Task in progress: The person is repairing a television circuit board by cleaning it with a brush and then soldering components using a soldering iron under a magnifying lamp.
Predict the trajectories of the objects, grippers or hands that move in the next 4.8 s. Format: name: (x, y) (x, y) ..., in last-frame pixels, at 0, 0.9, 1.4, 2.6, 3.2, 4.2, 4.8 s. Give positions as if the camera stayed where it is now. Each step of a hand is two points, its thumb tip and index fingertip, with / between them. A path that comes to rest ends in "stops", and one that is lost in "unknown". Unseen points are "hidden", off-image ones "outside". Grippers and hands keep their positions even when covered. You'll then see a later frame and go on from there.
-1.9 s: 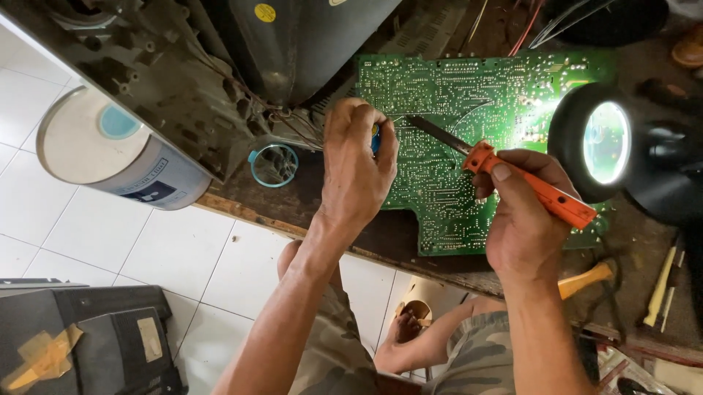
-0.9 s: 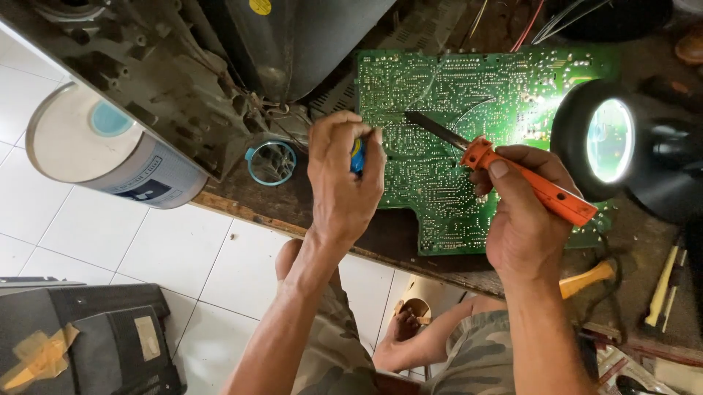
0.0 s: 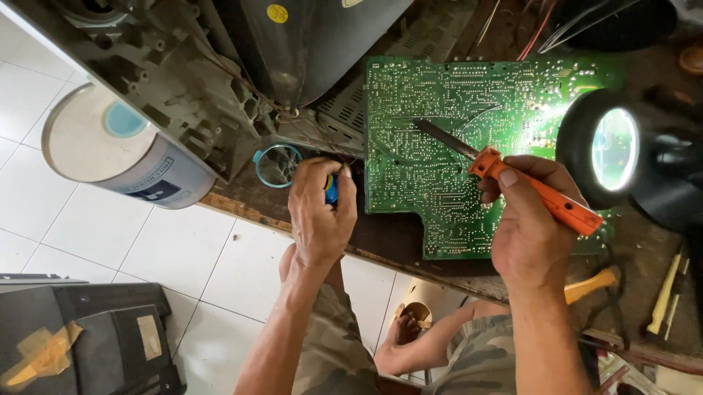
right hand: (507, 178)/(508, 168) (504, 177)/(506, 169) (512, 179)/(516, 168) (505, 180)/(511, 169) (518, 179)/(523, 166) (514, 177)/(519, 167) (506, 179)/(510, 170)

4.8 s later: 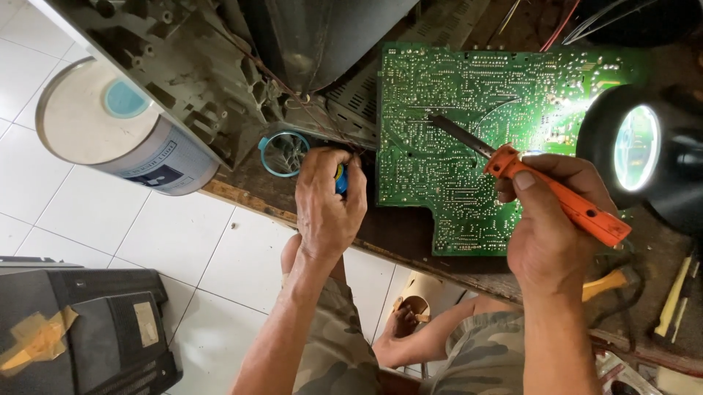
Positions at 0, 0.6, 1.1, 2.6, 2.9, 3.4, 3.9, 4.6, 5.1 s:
orange soldering iron: (536, 182) (540, 185) (544, 182) (554, 181) (563, 178) (553, 167) (549, 164) stops
right hand: (522, 176)/(527, 166) (525, 177)/(529, 167) (533, 176)/(534, 165) (542, 181)/(551, 161) (548, 175)/(558, 163) (547, 158)/(554, 161) (539, 156)/(549, 157) stops

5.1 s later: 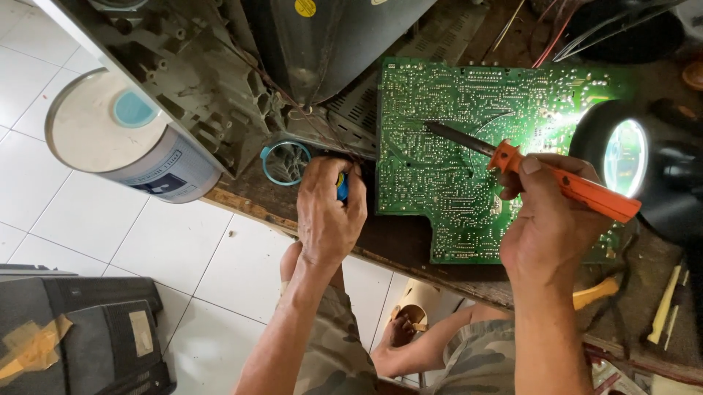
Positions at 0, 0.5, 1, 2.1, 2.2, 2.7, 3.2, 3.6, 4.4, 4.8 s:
right hand: (528, 166)/(537, 168) (531, 164)/(538, 168) (529, 167)/(537, 170) (532, 171)/(536, 168) (531, 174)/(536, 170) (529, 171)/(537, 169) (531, 170)/(537, 168) (528, 170)/(535, 167) (521, 154)/(534, 154) (521, 141)/(536, 148)

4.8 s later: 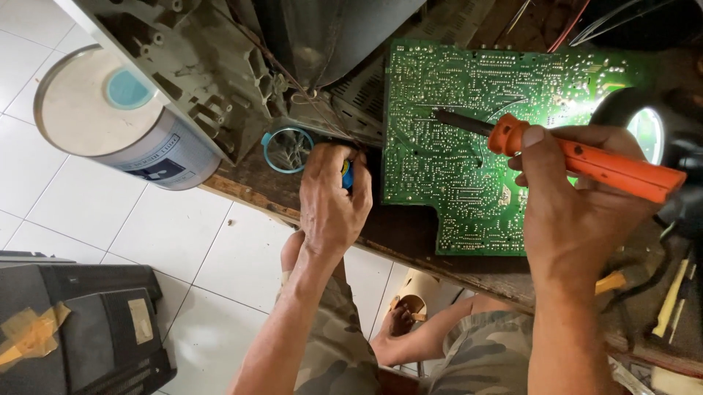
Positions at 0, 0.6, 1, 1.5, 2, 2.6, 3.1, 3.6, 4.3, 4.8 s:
orange soldering iron: (555, 151) (555, 176) (539, 189) (537, 189) (550, 183) (544, 193) (535, 189) (536, 190) (537, 188) (549, 189)
right hand: (537, 131)/(552, 139) (536, 174)/(559, 160) (521, 190)/(539, 173) (519, 186)/(538, 171) (538, 184)/(553, 165) (527, 197)/(546, 176) (517, 191)/(536, 172) (520, 191)/(540, 173) (522, 191)/(538, 174) (533, 192)/(553, 171)

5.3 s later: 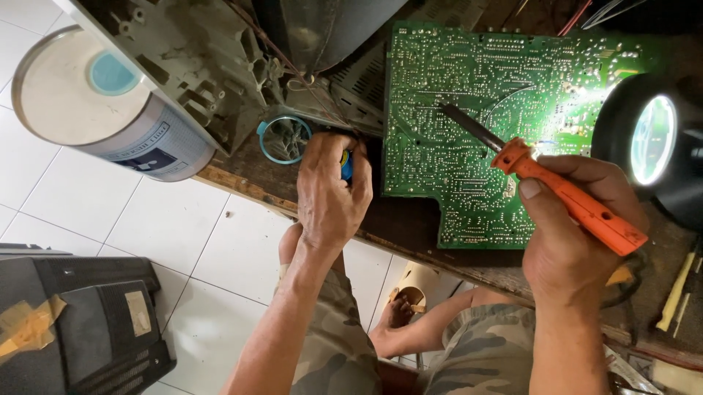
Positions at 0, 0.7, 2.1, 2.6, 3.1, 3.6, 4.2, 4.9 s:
orange soldering iron: (547, 181) (546, 180) (555, 178) (584, 181) (561, 165) stops
blue solder wire spool: (346, 165) (346, 165) (347, 164) (332, 165) (390, 106) hidden hidden hidden
left hand: (357, 149)/(355, 146) (357, 147)/(354, 147) (358, 147)/(355, 145) (350, 141)/(348, 141) (417, 103)/(380, 58) (439, 97)/(390, 79) (441, 99)/(382, 71) (448, 99)/(395, 99)
right hand: (529, 184)/(549, 164) (529, 181)/(548, 162) (539, 182)/(560, 161) (588, 190)/(596, 173) (586, 176)/(574, 161) (580, 181)/(574, 165) (583, 183)/(571, 166) (586, 181)/(575, 166)

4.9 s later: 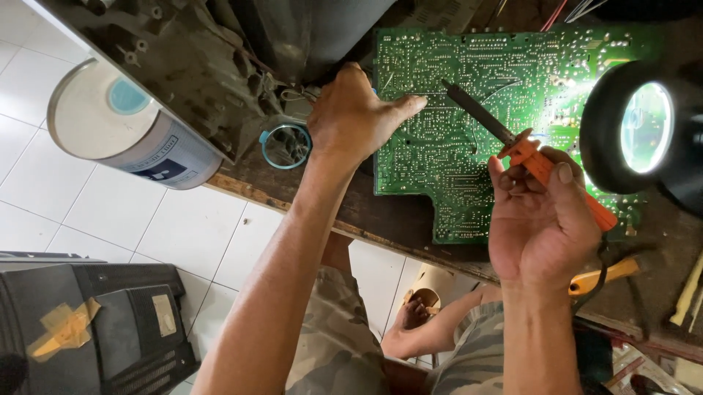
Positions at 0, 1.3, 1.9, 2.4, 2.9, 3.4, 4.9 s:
orange soldering iron: (536, 161) (542, 166) (538, 170) (521, 170) (515, 174) (511, 176) (520, 175)
blue solder wire spool: hidden hidden (375, 112) (347, 187) (343, 182) stops
left hand: (426, 100)/(376, 104) (424, 99)/(377, 96) (405, 104)/(376, 91) (361, 166)/(357, 151) (353, 160)/(348, 164) (350, 160)/(346, 168) (351, 162)/(345, 162)
right hand: (559, 172)/(550, 158) (561, 174)/(556, 162) (536, 174)/(546, 160) (508, 176)/(526, 154) (503, 180)/(518, 159) (494, 177)/(508, 158) (506, 176)/(523, 156)

